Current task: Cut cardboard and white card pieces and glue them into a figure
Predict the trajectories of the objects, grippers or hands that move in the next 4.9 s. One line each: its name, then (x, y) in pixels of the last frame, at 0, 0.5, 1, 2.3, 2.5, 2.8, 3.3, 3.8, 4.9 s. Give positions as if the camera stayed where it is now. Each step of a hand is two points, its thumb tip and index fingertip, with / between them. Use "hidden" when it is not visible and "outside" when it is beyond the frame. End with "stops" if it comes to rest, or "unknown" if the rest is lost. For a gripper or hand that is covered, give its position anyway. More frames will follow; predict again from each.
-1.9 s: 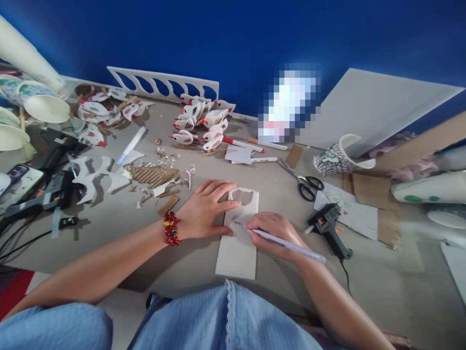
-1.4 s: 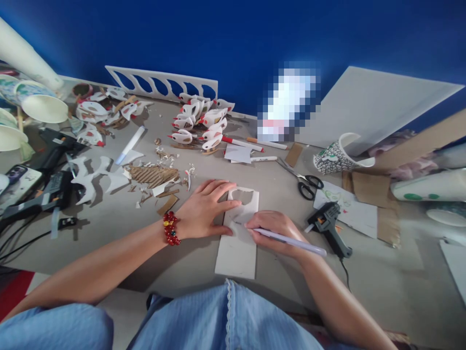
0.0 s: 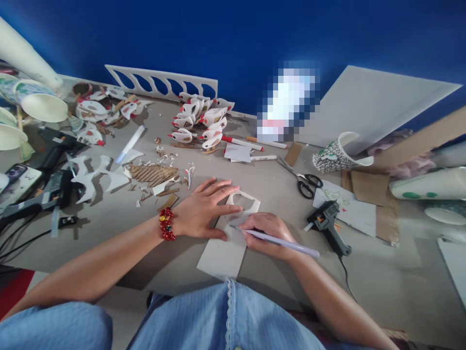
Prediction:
white card with cutout: (230, 234) (230, 234) (230, 234) (221, 233) (218, 231) stops
lavender pen knife: (278, 241) (281, 241) (282, 239) (288, 237) (282, 241) (277, 243) (275, 242) (277, 240) (280, 242)
left hand: (229, 241)/(243, 211) (228, 241)/(242, 211) (228, 240)/(242, 212) (228, 247)/(246, 210) (226, 246)/(247, 207) (227, 250)/(246, 208) (227, 254)/(247, 208) stops

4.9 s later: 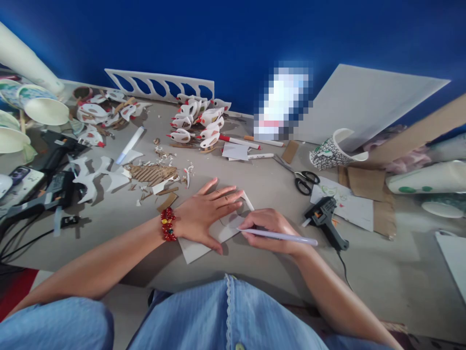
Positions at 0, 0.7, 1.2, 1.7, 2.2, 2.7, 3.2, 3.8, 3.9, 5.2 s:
lavender pen knife: (277, 236) (276, 234) (275, 231) (276, 231) (278, 224) (291, 212) (282, 218) (280, 216) (276, 211) (267, 205)
left hand: (226, 250)/(246, 204) (225, 252)/(247, 204) (226, 250)/(246, 204) (225, 253)/(246, 204) (224, 252)/(246, 205) (228, 249)/(246, 203) (223, 221)/(238, 185) (223, 224)/(242, 188) (223, 225)/(242, 190) (229, 232)/(240, 185)
right hand: (245, 235)/(243, 235) (248, 236)/(241, 235) (246, 235)/(241, 234) (247, 235)/(242, 234) (251, 231)/(247, 230) (257, 215)/(256, 215) (253, 209)/(249, 206) (247, 211)/(243, 205) (243, 210)/(240, 207) (237, 208)/(234, 205)

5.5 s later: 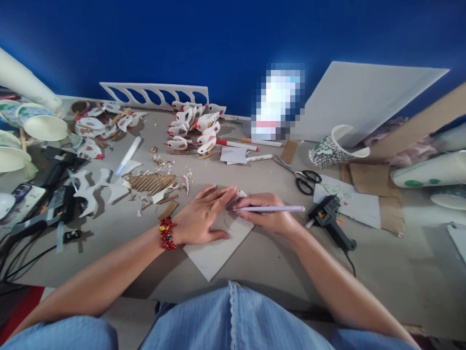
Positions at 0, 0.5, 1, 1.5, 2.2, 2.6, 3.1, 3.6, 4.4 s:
lavender pen knife: (268, 209) (270, 211) (272, 213) (271, 213) (273, 214) (275, 216) (278, 222) (284, 218) (279, 226)
right hand: (239, 213)/(235, 211) (241, 213)/(237, 213) (242, 214)/(239, 214) (242, 214)/(237, 213) (244, 214)/(240, 215) (245, 215)/(243, 216) (246, 217)/(246, 222) (249, 213)/(247, 214) (248, 221)/(245, 220)

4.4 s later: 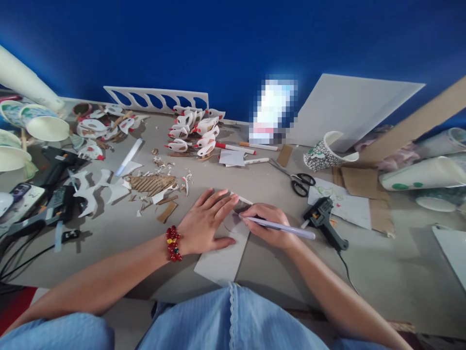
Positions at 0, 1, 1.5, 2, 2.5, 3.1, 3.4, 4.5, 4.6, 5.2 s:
lavender pen knife: (275, 226) (279, 227) (281, 225) (282, 230) (279, 231) (281, 231) (282, 229) (285, 225) (286, 225) (289, 224)
right hand: (246, 220)/(243, 220) (250, 223)/(245, 222) (252, 222)/(249, 223) (251, 224)/(249, 225) (249, 224)/(247, 225) (251, 226)/(249, 227) (252, 227)/(249, 226) (257, 229)/(253, 228) (258, 229)/(254, 229) (261, 230)/(257, 230)

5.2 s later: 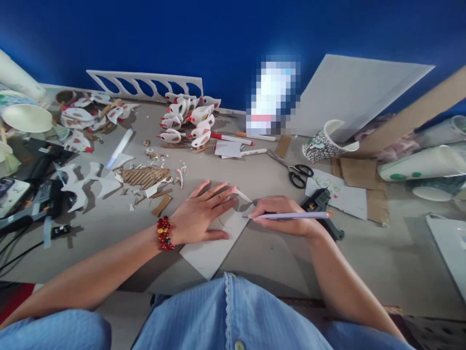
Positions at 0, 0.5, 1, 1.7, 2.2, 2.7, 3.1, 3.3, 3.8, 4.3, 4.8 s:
white card with cutout: (218, 231) (212, 239) (228, 229) (244, 226) (243, 222) (242, 220) (243, 218) (243, 217) (243, 219) (238, 224) (237, 226)
lavender pen knife: (286, 216) (306, 208) (297, 214) (274, 215) (276, 214) (275, 215) (281, 210) (275, 211) (286, 207) (288, 213) (288, 216)
left hand: (229, 236)/(240, 200) (231, 225)/(219, 193) (223, 230)/(232, 194) (233, 226)/(230, 194) (223, 220)/(230, 189) (223, 219)/(229, 189) (223, 217)/(230, 181) (223, 218)/(233, 181) (225, 212)/(220, 164) (232, 215)/(234, 208) (229, 214)/(232, 208)
right hand: (257, 222)/(253, 222) (270, 195)/(264, 192) (260, 200)/(254, 196) (247, 204)/(243, 203) (247, 203)/(243, 202) (246, 204)/(242, 200) (255, 195)/(250, 187) (253, 197)/(245, 186) (250, 202)/(250, 186) (249, 207)/(249, 192) (249, 208)/(248, 193)

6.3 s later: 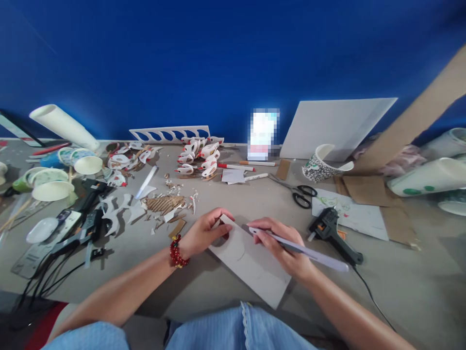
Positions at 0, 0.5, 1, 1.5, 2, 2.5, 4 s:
lavender pen knife: (297, 247) (287, 249) (287, 246) (287, 245) (285, 253) (284, 257) (279, 266)
left hand: (234, 225)/(233, 222) (233, 224)/(233, 221) (237, 242)/(237, 214) (235, 241)/(237, 213) (235, 241)/(236, 210) stops
right hand: (259, 233)/(248, 228) (253, 238)/(249, 234) (254, 237)/(249, 234) (254, 237)/(250, 234) (252, 242)/(247, 239) (251, 246)/(245, 240) (249, 246)/(242, 244)

